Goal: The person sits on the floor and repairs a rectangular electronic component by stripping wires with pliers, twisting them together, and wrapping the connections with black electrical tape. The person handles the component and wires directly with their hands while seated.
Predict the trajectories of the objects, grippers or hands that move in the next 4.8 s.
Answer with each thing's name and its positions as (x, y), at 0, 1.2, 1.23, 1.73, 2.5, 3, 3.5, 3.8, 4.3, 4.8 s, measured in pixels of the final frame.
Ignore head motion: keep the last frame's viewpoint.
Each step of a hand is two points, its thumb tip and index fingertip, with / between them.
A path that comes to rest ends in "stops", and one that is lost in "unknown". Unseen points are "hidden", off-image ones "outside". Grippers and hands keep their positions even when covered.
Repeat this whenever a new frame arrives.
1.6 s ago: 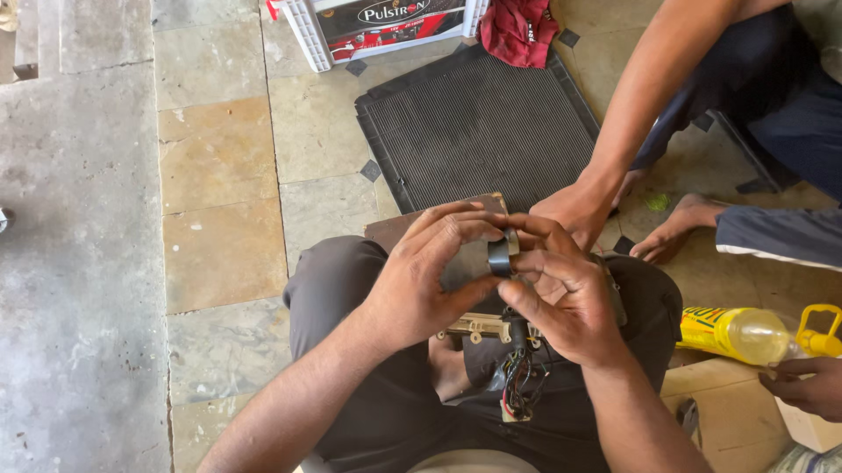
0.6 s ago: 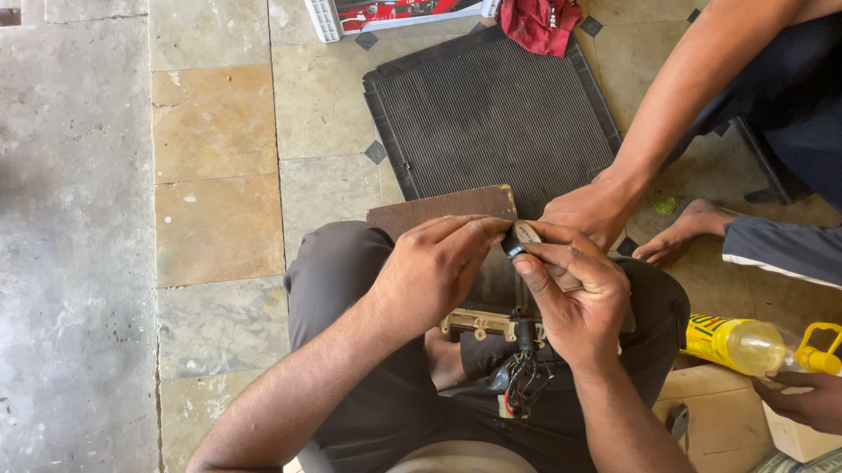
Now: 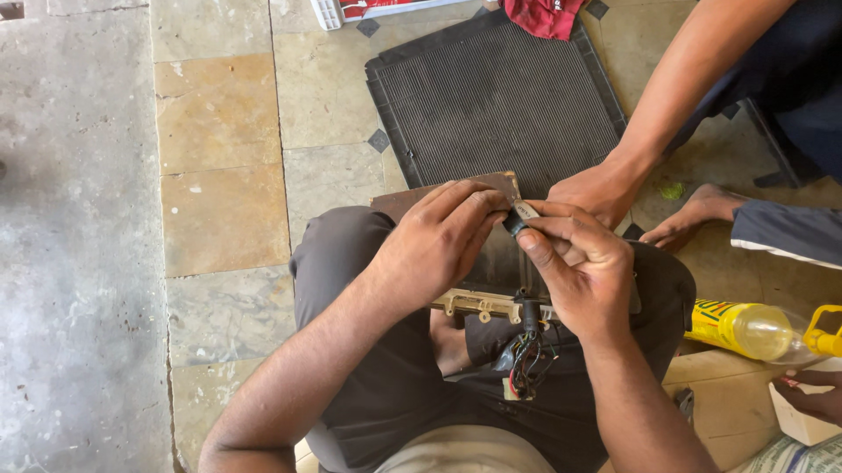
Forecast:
roll of black electrical tape: (520, 217) (544, 240) (552, 243) (572, 239) (563, 212) (556, 161) (746, 274) hidden hidden hidden
strip of black electrical tape: hidden (525, 228) (525, 228) (515, 212) hidden hidden hidden hidden hidden (493, 404)
left hand: (500, 221)/(504, 198) (515, 223)/(513, 213) (514, 219)/(510, 209) (487, 192)/(478, 188) (441, 165)/(448, 123) (542, 147)/(507, 161) (511, 30)/(499, 38) (399, 211)/(397, 221) (488, 433)/(487, 423) (499, 426)/(496, 378)
right hand: (526, 237)/(524, 223) (535, 250)/(554, 261) (539, 252)/(555, 262) (555, 232)/(541, 222) (551, 213)/(546, 201) (542, 167)/(535, 142) (781, 262)/(729, 271) (689, 393)/(701, 390) (636, 387)/(654, 377) (502, 433)/(516, 427)

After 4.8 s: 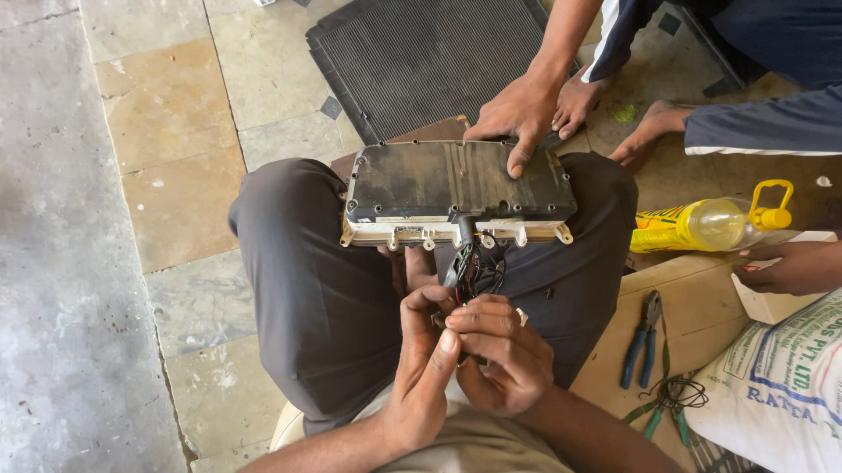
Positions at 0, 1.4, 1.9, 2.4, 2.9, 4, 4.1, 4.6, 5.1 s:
strip of black electrical tape: (445, 319) (505, 257) (501, 268) (505, 270) (502, 271) (485, 284) (485, 283) (501, 257) (509, 277)
left hand: (453, 337)/(448, 298) (472, 286)/(453, 249) (479, 286)/(465, 254) (476, 282)/(451, 236) (475, 285)/(442, 227) (476, 292)/(463, 260) (473, 293)/(463, 263) (485, 294)/(467, 262) (483, 288)/(480, 265)
right hand: (455, 343)/(465, 333) (520, 268)/(517, 255) (495, 275)/(496, 256) (497, 282)/(502, 262) (498, 287)/(510, 256) (483, 272)/(486, 263) (481, 270)/(488, 255) (507, 280)/(511, 253) (497, 286)/(500, 278)

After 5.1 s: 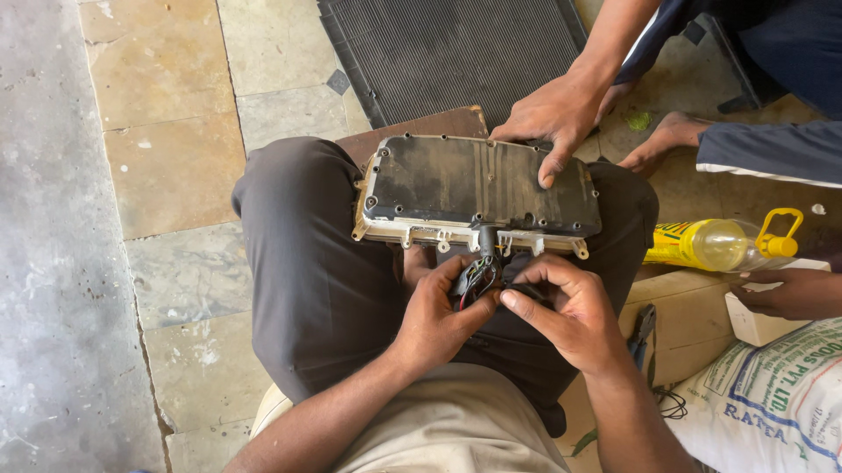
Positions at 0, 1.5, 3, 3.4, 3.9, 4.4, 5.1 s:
left hand: (495, 299)/(493, 273) (498, 296)/(490, 298) (496, 300)/(483, 283) (492, 295)/(484, 278) (494, 297)/(502, 278) (495, 300)/(499, 296) (502, 298)/(506, 286)
right hand: (509, 297)/(512, 288) (512, 293)/(508, 255) (486, 356)/(503, 287) (502, 334)/(497, 280) (519, 287)/(512, 261) (514, 290)/(515, 264) (509, 286)/(524, 282)

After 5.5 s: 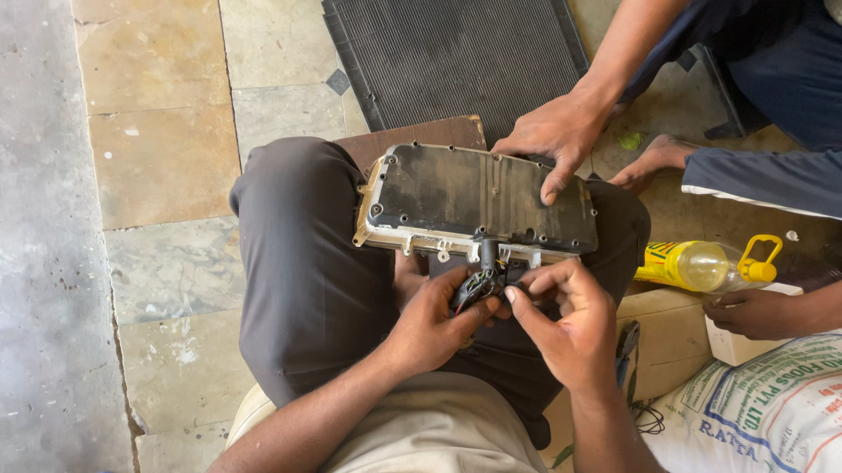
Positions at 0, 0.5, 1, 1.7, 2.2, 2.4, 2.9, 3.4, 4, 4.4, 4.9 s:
left hand: (495, 306)/(495, 292) (491, 314)/(485, 301) (489, 309)/(490, 302) (481, 307)/(478, 287) (485, 317)/(494, 289) (489, 307)/(495, 297) (488, 306)/(490, 297) (485, 304)/(487, 298) (487, 304)/(488, 293) (485, 307)/(483, 288) (482, 307)/(480, 278)
right hand: (512, 292)/(531, 287) (499, 303)/(510, 299) (517, 323)/(514, 285) (517, 304)/(498, 285) (507, 298)/(520, 288) (502, 294)/(498, 276) (518, 291)/(503, 282) (503, 288)/(490, 281) (506, 291)/(498, 291) (493, 277)/(512, 277) (507, 289)/(517, 262)

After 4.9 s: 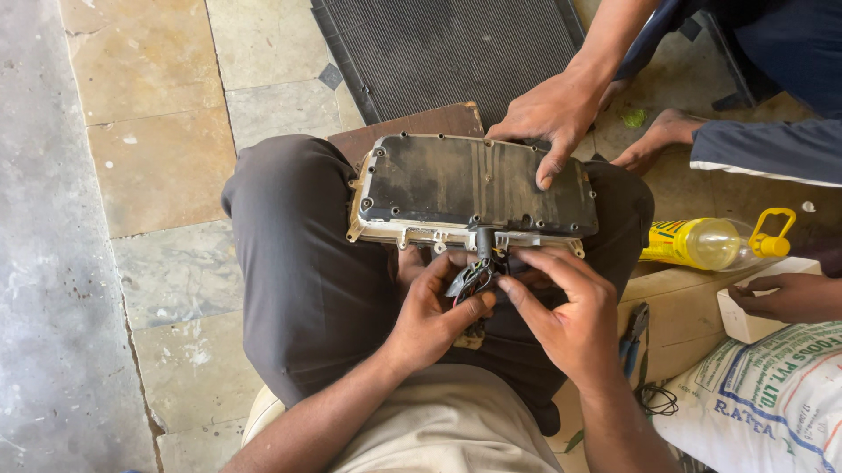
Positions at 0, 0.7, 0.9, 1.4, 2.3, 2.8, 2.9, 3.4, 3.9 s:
left hand: (488, 300)/(485, 271) (498, 300)/(499, 290) (496, 299)/(499, 290) (494, 297)/(493, 283) (502, 299)/(489, 282) (488, 296)/(480, 276) (498, 297)/(481, 277) (500, 299)/(484, 277) (497, 303)/(481, 284)
right hand: (513, 281)/(522, 254) (523, 290)/(529, 269) (514, 294)/(530, 283) (521, 291)/(516, 274) (512, 284)/(504, 279) (493, 276)/(497, 260) (496, 276)/(493, 257) (516, 292)/(516, 265) (503, 284)/(499, 280)

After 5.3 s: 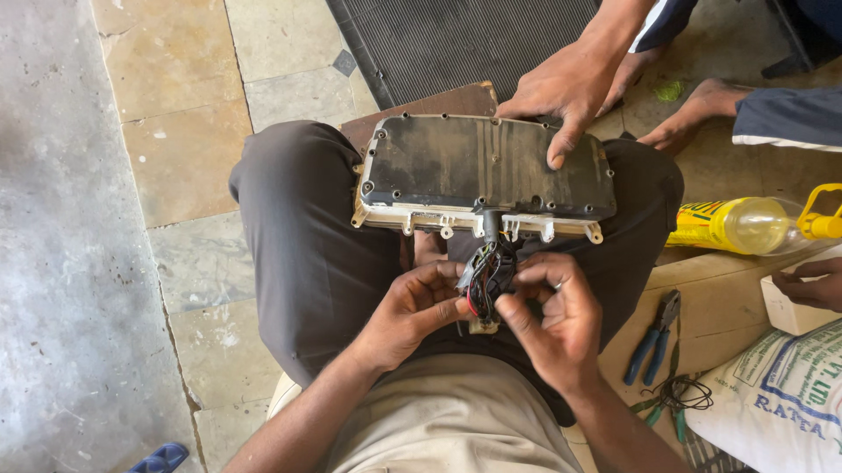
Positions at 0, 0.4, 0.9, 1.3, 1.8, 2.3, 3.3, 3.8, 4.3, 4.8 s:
multicolored wire bundle with white connector: (488, 275) (494, 279) (511, 272) (508, 272) (492, 281) (494, 281) (484, 262) (484, 263) (486, 258) (501, 265)
left hand: (463, 303)/(473, 276) (463, 291)/(472, 278) (471, 292)/(478, 279) (489, 294)/(499, 284) (486, 290)/(493, 278) (482, 297)/(497, 267) (487, 284)/(486, 245) (500, 285)/(484, 250) (481, 277)/(475, 228) (491, 287)/(500, 243)
right hand: (501, 301)/(520, 271) (493, 320)/(513, 299) (557, 302)/(555, 284) (539, 311)/(546, 291) (520, 284)/(529, 261) (513, 276)/(514, 262) (538, 244)/(527, 233) (532, 286)/(521, 256) (513, 282)/(511, 269) (521, 271)/(521, 258)

